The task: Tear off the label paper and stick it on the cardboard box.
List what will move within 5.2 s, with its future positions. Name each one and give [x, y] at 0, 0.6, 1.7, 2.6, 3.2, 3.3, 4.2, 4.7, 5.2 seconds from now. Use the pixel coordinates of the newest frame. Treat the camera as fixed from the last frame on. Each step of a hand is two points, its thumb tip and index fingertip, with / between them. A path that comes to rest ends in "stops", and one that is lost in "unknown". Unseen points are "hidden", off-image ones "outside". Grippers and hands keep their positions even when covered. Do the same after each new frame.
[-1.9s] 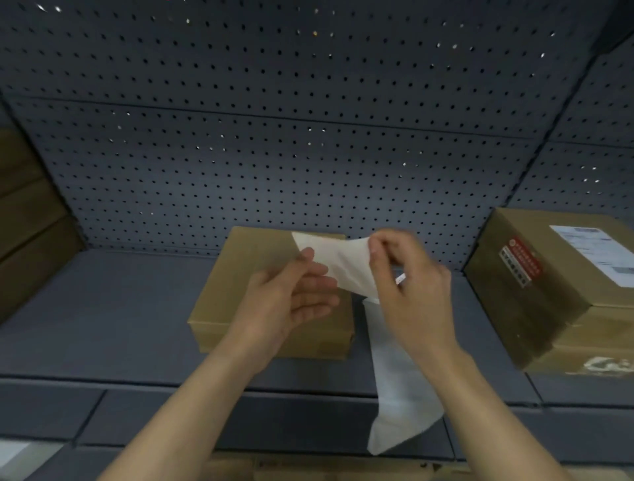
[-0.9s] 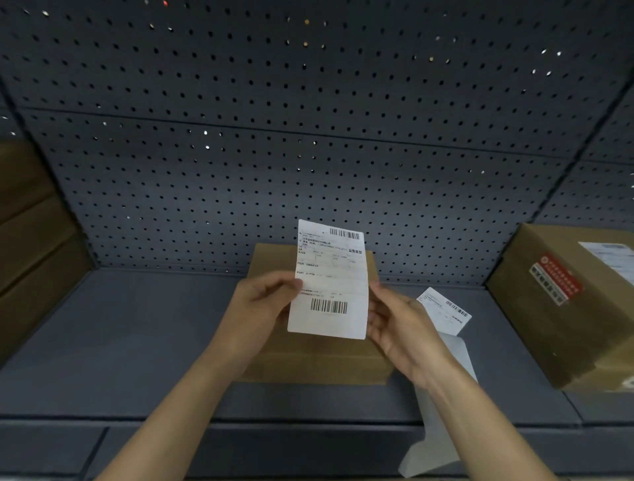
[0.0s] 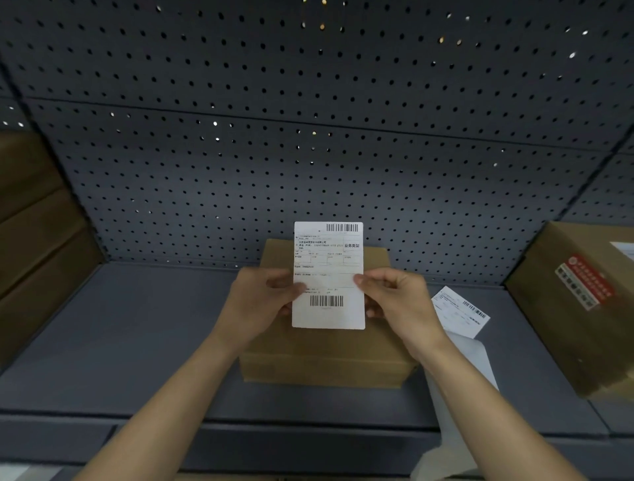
white shipping label: [329, 276] [326, 279] [327, 282] [326, 289] stops
left hand: [302, 283]/[310, 276] [309, 300]/[309, 279] [309, 317]/[305, 261] [305, 270]/[281, 250] [299, 257]/[286, 249] [292, 260]/[279, 244] [281, 291]/[279, 281] stops
right hand: [357, 276]/[352, 280] [347, 302]/[351, 288] [348, 309]/[349, 294] [348, 270]/[363, 260] [351, 254]/[364, 254] [354, 252]/[365, 250] [311, 294]/[314, 254] [309, 378]/[300, 304] [300, 308]/[291, 267]

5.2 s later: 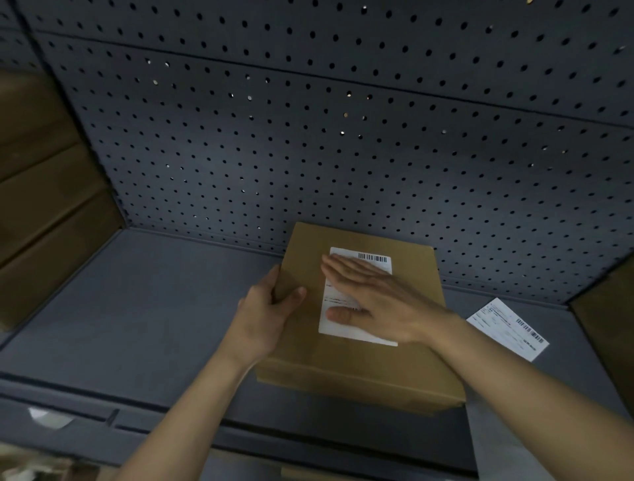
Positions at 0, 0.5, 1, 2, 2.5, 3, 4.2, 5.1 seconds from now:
brown cardboard box: [361, 316] [361, 316] [361, 316] [361, 316] [361, 316] [361, 316] [361, 318] [590, 392]
white shipping label: [359, 296] [359, 296] [359, 296] [359, 296] [359, 296] [359, 296] [365, 300] outside
left hand: [306, 285]/[308, 272] [294, 278]/[305, 269] [294, 280]/[304, 275] [295, 278]/[308, 269] [297, 278]/[308, 273] [296, 279]/[307, 270] [281, 322]/[285, 296] [433, 395]/[429, 328]
right hand: [328, 313]/[321, 259] [314, 298]/[324, 241] [304, 435]/[302, 310] [326, 292]/[341, 239] [327, 407]/[320, 311] [349, 302]/[359, 251] [436, 348]/[424, 328] outside

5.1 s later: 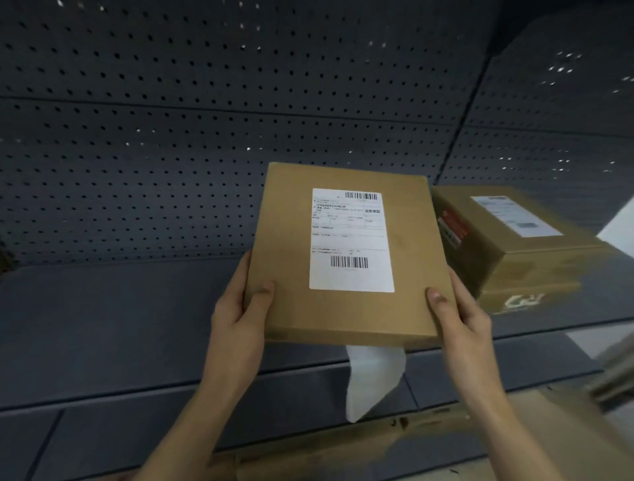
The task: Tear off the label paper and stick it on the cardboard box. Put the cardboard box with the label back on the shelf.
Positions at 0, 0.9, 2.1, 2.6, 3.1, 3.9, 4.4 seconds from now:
brown cardboard box: [349, 254] outside [546, 196] [536, 199] [532, 203] hidden hidden
white shipping label: [350, 239] outside [604, 168] [592, 170] [577, 173] hidden hidden
left hand: [266, 279]/[261, 245] [612, 270]/[591, 230] [533, 190]/[529, 186] [526, 187]/[524, 194] [542, 182]/[495, 176] outside outside
right hand: [432, 288]/[439, 256] outside [624, 190]/[623, 188] [610, 189]/[603, 190] outside [346, 372]/[309, 341] outside

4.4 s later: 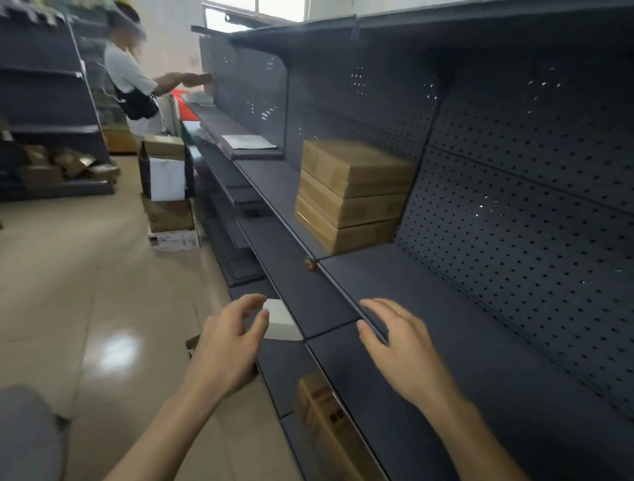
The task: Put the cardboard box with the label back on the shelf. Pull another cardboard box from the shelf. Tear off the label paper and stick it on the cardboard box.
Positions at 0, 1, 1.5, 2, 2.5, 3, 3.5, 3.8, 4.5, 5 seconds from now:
brown cardboard box: [357, 167] [357, 167] [349, 167] [355, 175] [400, 196] [489, 305] [477, 331] [476, 336] [475, 331] [461, 320]
left hand: [265, 308]/[268, 296] [295, 168]/[300, 169] [309, 128]/[315, 136] [319, 142]/[322, 146] [347, 156]/[356, 155] [422, 246]/[432, 242] [425, 275]/[433, 272] [425, 286]/[428, 277] [428, 293]/[438, 274] [542, 357]/[563, 353]
right hand: [360, 318]/[360, 293] [357, 182]/[373, 187] [363, 155]/[379, 167] [362, 165]/[378, 168] [417, 192]/[442, 197] [548, 333]/[562, 329] [531, 363]/[543, 357] [526, 374]/[534, 365] [552, 387]/[573, 396] outside

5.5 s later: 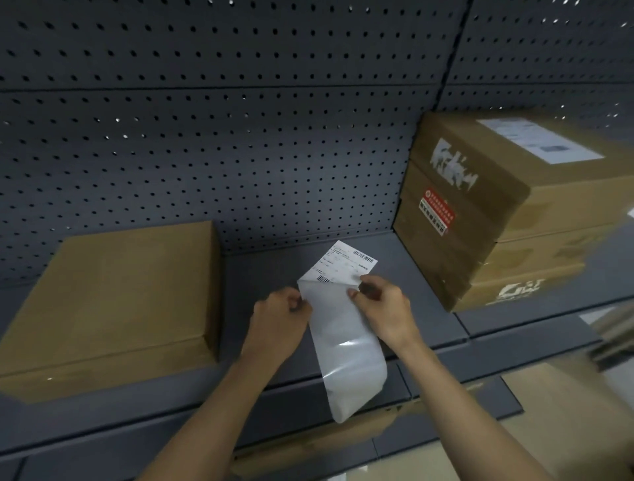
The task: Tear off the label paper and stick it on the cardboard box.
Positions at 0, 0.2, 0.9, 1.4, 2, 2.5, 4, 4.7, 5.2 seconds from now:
white shipping label: [340, 266] [339, 265] [344, 264] [350, 259] [351, 262] [342, 260] [350, 186] [161, 268] [121, 266]
long white label backing strip: [345, 345] [343, 343] [321, 344] [301, 365] [302, 367] [315, 351] [294, 344] [257, 341] [257, 341]
left hand: [307, 301]/[307, 304] [302, 288]/[298, 310] [309, 295]/[313, 288] [318, 305]/[326, 292] [313, 312]/[322, 304] [296, 324]/[297, 326] [263, 377]/[263, 381] [37, 264]/[109, 281] [27, 283]/[48, 284]
right hand: [351, 291]/[357, 280] [349, 292]/[349, 281] [357, 304]/[358, 298] [327, 290]/[324, 279] [335, 288]/[326, 286] [360, 246]/[352, 254] [389, 141]/[374, 140] [124, 225]/[102, 237] outside

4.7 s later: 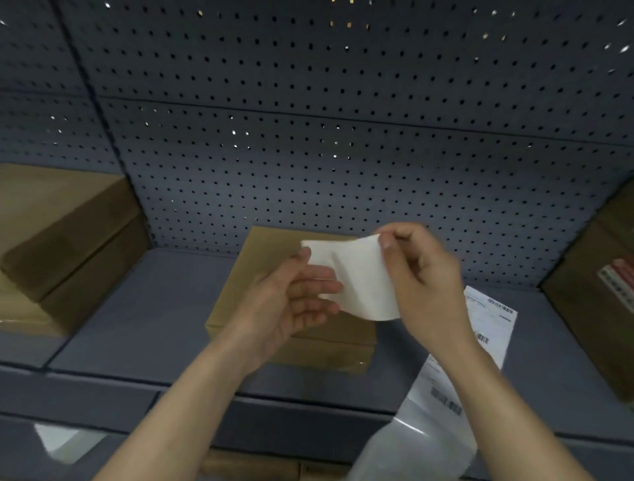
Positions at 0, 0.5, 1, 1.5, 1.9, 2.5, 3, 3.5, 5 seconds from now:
white shipping label: [357, 275] [289, 255] [292, 266] [292, 265] [298, 265] [300, 268] [301, 268] [300, 268] [306, 283]
left hand: [311, 252]/[335, 277] [269, 261]/[283, 266] [265, 260]/[281, 260] [270, 278]/[282, 258] [278, 284]/[290, 259] [278, 293]/[290, 265] [282, 291]/[292, 257] [281, 291]/[282, 243] [286, 245]/[271, 231]
right hand: [384, 237]/[375, 244] [259, 290]/[260, 270] [321, 259]/[320, 265] [316, 265]/[319, 267] [316, 278]/[322, 270] [318, 285]/[326, 276] [318, 285]/[324, 275] [319, 284]/[324, 271] [329, 246]/[345, 234]

